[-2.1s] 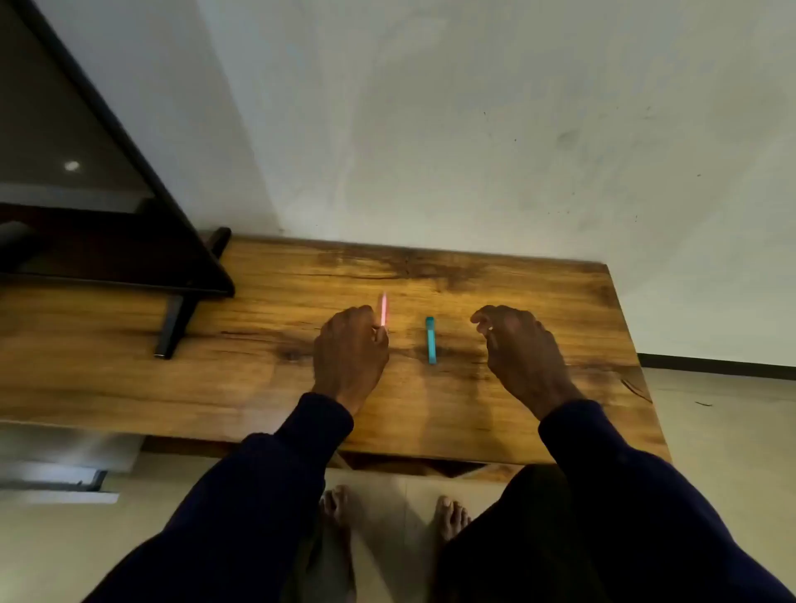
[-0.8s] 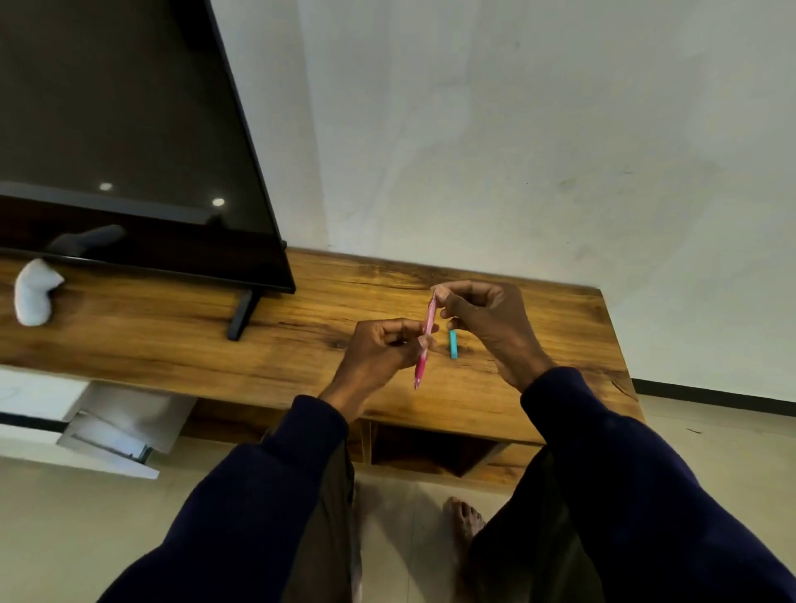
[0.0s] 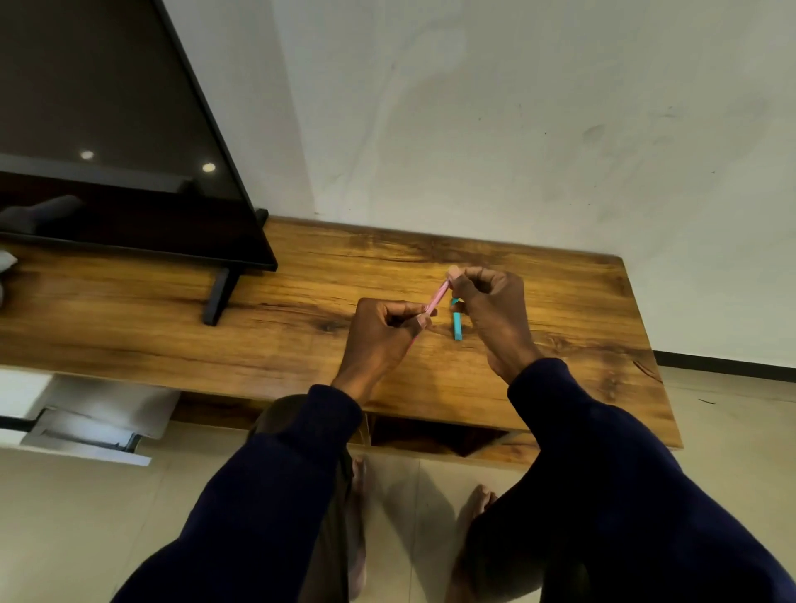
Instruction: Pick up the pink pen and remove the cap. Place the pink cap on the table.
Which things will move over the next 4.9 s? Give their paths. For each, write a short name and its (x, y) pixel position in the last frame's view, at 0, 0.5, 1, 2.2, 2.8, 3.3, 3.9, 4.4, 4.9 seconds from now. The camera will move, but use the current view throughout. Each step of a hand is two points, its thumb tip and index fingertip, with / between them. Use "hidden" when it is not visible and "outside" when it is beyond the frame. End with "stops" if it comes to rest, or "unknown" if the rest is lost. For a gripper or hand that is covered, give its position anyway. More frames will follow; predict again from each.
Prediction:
pink mechanical pen: (428, 311) (391, 323) (382, 329) (384, 329) (382, 325) (378, 317) (362, 331) (375, 329) (388, 324)
small pink cap: (449, 281) (442, 287) hidden hidden hidden hidden hidden hidden (423, 305)
tiny pen eraser plug: hidden (405, 281) (396, 290) (403, 292) (402, 288) (399, 282) hidden hidden (414, 302)
left hand: (425, 316)/(424, 302) (394, 327)/(393, 314) (388, 330)/(382, 321) (387, 333)/(383, 319) (386, 327)/(383, 317) (381, 317)/(380, 307) (365, 333)/(361, 322) (378, 328)/(375, 319) (394, 323)/(387, 316)
right hand: (456, 273)/(447, 282) (442, 281)/(441, 292) (429, 297)/(430, 299) (405, 289)/(406, 293) (406, 286)/(403, 289) (403, 278)/(399, 282) (438, 271)/(440, 275) (412, 297)/(414, 298) (457, 304)/(459, 294)

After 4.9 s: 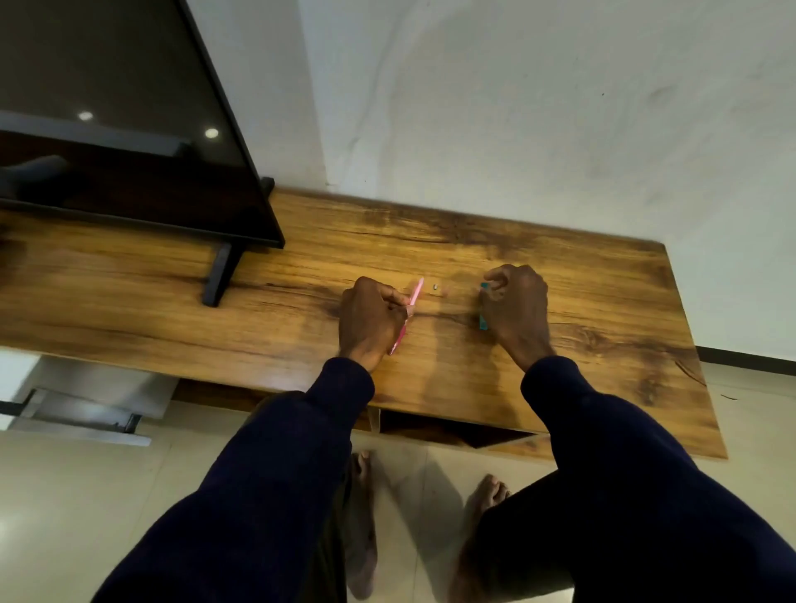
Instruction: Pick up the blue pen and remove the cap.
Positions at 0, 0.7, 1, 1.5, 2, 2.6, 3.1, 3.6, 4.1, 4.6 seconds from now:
blue pen-like tube: (483, 307) (474, 315) (463, 319) (454, 323) (446, 321) (447, 321) (449, 316) (472, 304) (458, 300) (438, 319)
small blue cap: (484, 287) (469, 302) (464, 291) (462, 299) hidden hidden (477, 298) stops
left hand: (412, 310)/(404, 302) (404, 312)/(401, 305) (440, 323)/(441, 311) (444, 338)/(449, 329) (437, 341)/(435, 333) (438, 343)/(435, 333) (440, 335)/(437, 325) (453, 298)/(452, 283) (441, 285)/(451, 271) (417, 312)/(417, 309)
right hand: (481, 292)/(484, 281) (471, 314)/(477, 302) (453, 313)/(462, 305) (468, 297)/(468, 303) (475, 297)/(481, 302) (488, 293)/(492, 297) (496, 295)/(492, 302) (485, 285)/(460, 298) (470, 303)/(453, 310) (485, 307)/(483, 310)

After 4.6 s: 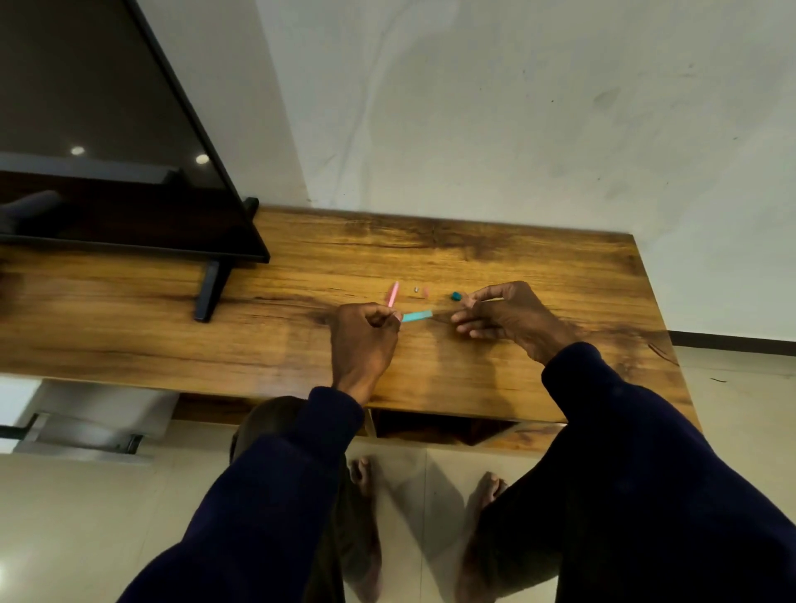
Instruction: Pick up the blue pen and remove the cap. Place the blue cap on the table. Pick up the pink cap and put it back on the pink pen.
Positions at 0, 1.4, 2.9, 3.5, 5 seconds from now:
blue pen-like tube: (414, 317) (436, 330) stops
thin pencil lead: hidden (449, 281) (425, 270) hidden hidden
left hand: (398, 314)/(398, 310) (401, 313)/(400, 310) (410, 314)/(404, 290) (410, 312)/(404, 288) (379, 308)/(367, 292)
right hand: (463, 305)/(461, 308) (447, 280)/(450, 283) (434, 257)/(434, 254) (422, 269)/(423, 264) (416, 287)/(420, 285)

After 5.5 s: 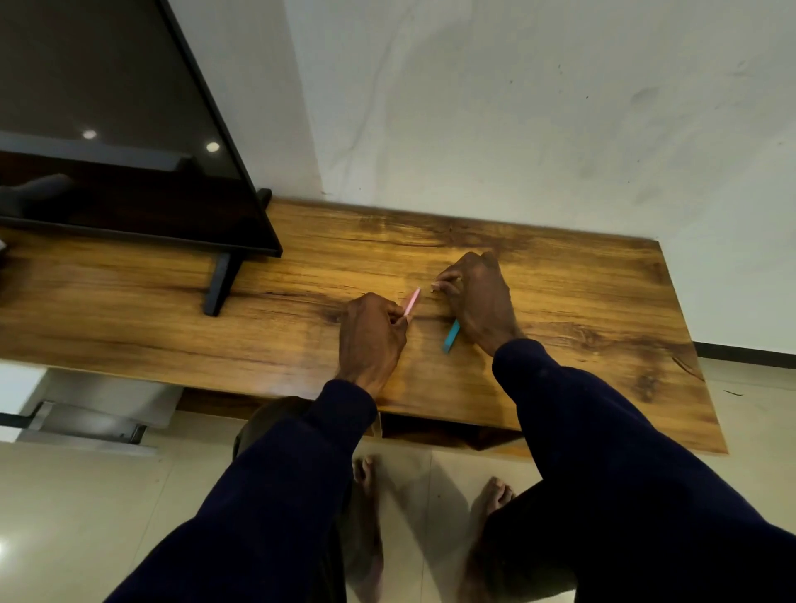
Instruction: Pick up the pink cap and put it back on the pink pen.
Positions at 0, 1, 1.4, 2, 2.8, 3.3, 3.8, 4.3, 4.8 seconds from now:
pink mechanical pen: (405, 313) (434, 308) (418, 316) (418, 316) (418, 316) (418, 316) (418, 316) (408, 324) (409, 322)
blue pen-like tube: (451, 334) (451, 334) (463, 325) (447, 302) (439, 301) (445, 303) (446, 308) (481, 324) (479, 326)
small blue cap: hidden hidden (474, 305) (462, 284) (457, 280) (458, 283) (454, 284) (483, 298) (478, 302)
left hand: (408, 315)/(402, 304) (429, 318)/(421, 304) (460, 327)/(452, 317) (443, 312)/(433, 295) (438, 304)/(429, 288) (437, 307)/(430, 291) (438, 315)/(430, 300) (406, 315)/(403, 304) (414, 319)/(404, 307)
right hand: (439, 282)/(443, 280) (475, 297)/(478, 286) (475, 305)/(477, 300) (464, 281)/(464, 278) (459, 273)/(461, 273) (463, 278)/(464, 276) (456, 289)/(456, 282) (484, 295)/(485, 292) (483, 294)/(481, 290)

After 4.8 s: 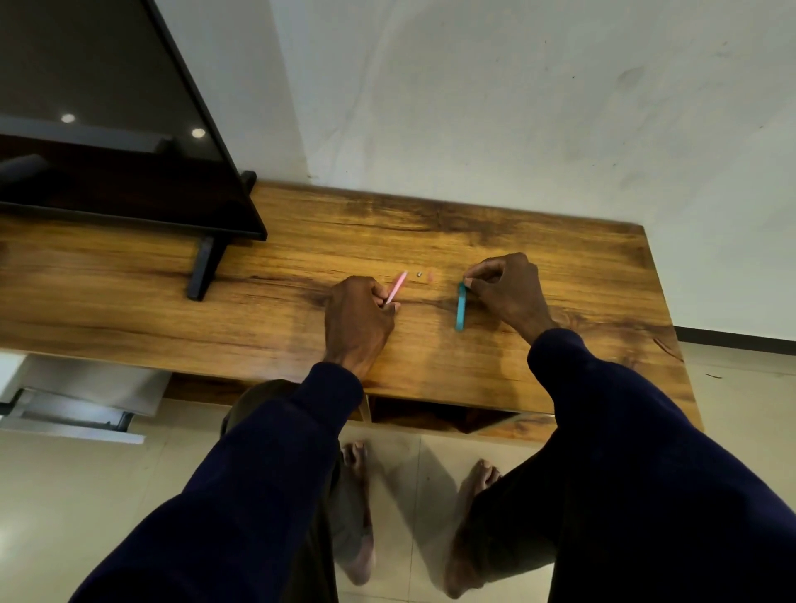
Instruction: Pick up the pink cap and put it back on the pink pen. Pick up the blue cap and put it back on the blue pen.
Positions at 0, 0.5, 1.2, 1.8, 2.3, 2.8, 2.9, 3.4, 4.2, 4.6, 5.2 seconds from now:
pink mechanical pen: (388, 302) (378, 290) (387, 289) (399, 289) (392, 291) (393, 296) (393, 295) (389, 295) (381, 300) (385, 301) (392, 310)
small pink cap: (430, 276) (430, 276) (430, 276) (430, 276) (430, 276) (430, 276) (430, 276) (430, 276) (420, 306) (424, 288) (415, 275)
tiny pen eraser plug: (419, 275) (419, 275) (438, 261) (435, 251) (433, 255) (433, 264) (433, 262) (429, 264) (408, 259) (415, 264) (425, 276)
left hand: (398, 304)/(389, 292) (386, 293)/(381, 283) (395, 294)/(391, 284) (411, 293)/(405, 282) (408, 297)/(403, 281) (405, 299)/(400, 283) (404, 299)/(400, 283) (402, 302)/(399, 287) (400, 305)/(388, 286) (403, 308)/(393, 292) (407, 314)/(398, 299)
right hand: (468, 278)/(466, 275) (420, 269)/(419, 263) (442, 250)/(441, 249) (444, 250)/(440, 248) (442, 253)/(436, 252) (445, 257)/(436, 260) (448, 255)/(435, 257) (447, 271)/(431, 265) (439, 301)/(427, 296) (441, 288)/(435, 284) (435, 268)/(429, 266)

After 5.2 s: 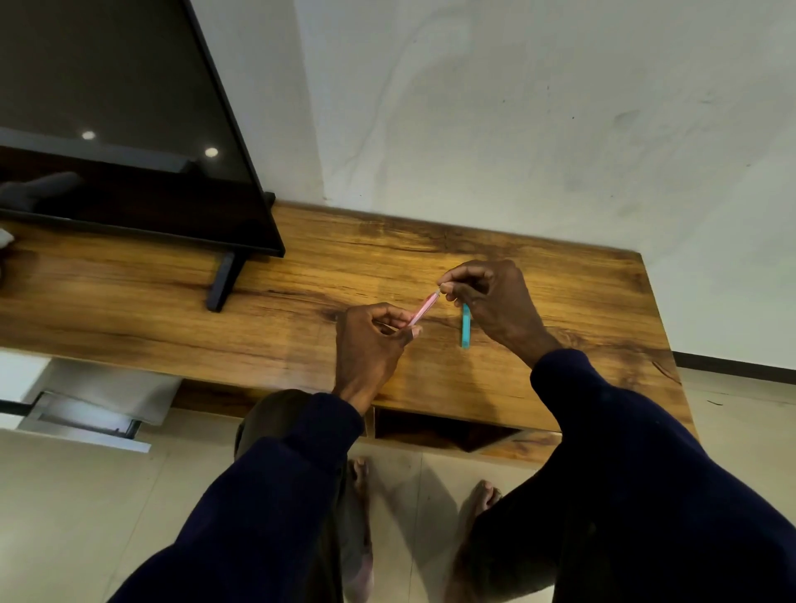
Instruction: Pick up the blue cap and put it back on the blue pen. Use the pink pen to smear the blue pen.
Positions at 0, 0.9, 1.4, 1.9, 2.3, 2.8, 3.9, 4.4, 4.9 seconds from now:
pink mechanical pen: (414, 321) (413, 319) (417, 318) (453, 289) (475, 276) (491, 286) (493, 283) (501, 273) (504, 275)
small pink cap: (440, 288) (438, 289) (441, 291) (480, 255) (508, 234) (530, 243) (533, 241) (544, 227) (548, 229)
left hand: (418, 330)/(410, 315) (418, 328)/(410, 313) (422, 326)/(414, 311) (428, 312)/(432, 308) (440, 326)/(441, 324) (443, 324)/(449, 327) (444, 323)/(452, 323) (437, 320)/(452, 320) (440, 342)/(460, 320)
right hand: (447, 287)/(441, 284) (444, 287)/(436, 280) (445, 286)/(440, 287) (483, 247)/(466, 255) (508, 229)/(475, 247) (526, 230)/(519, 271) (525, 230)/(523, 265) (536, 216)/(528, 255) (537, 219)/(540, 255)

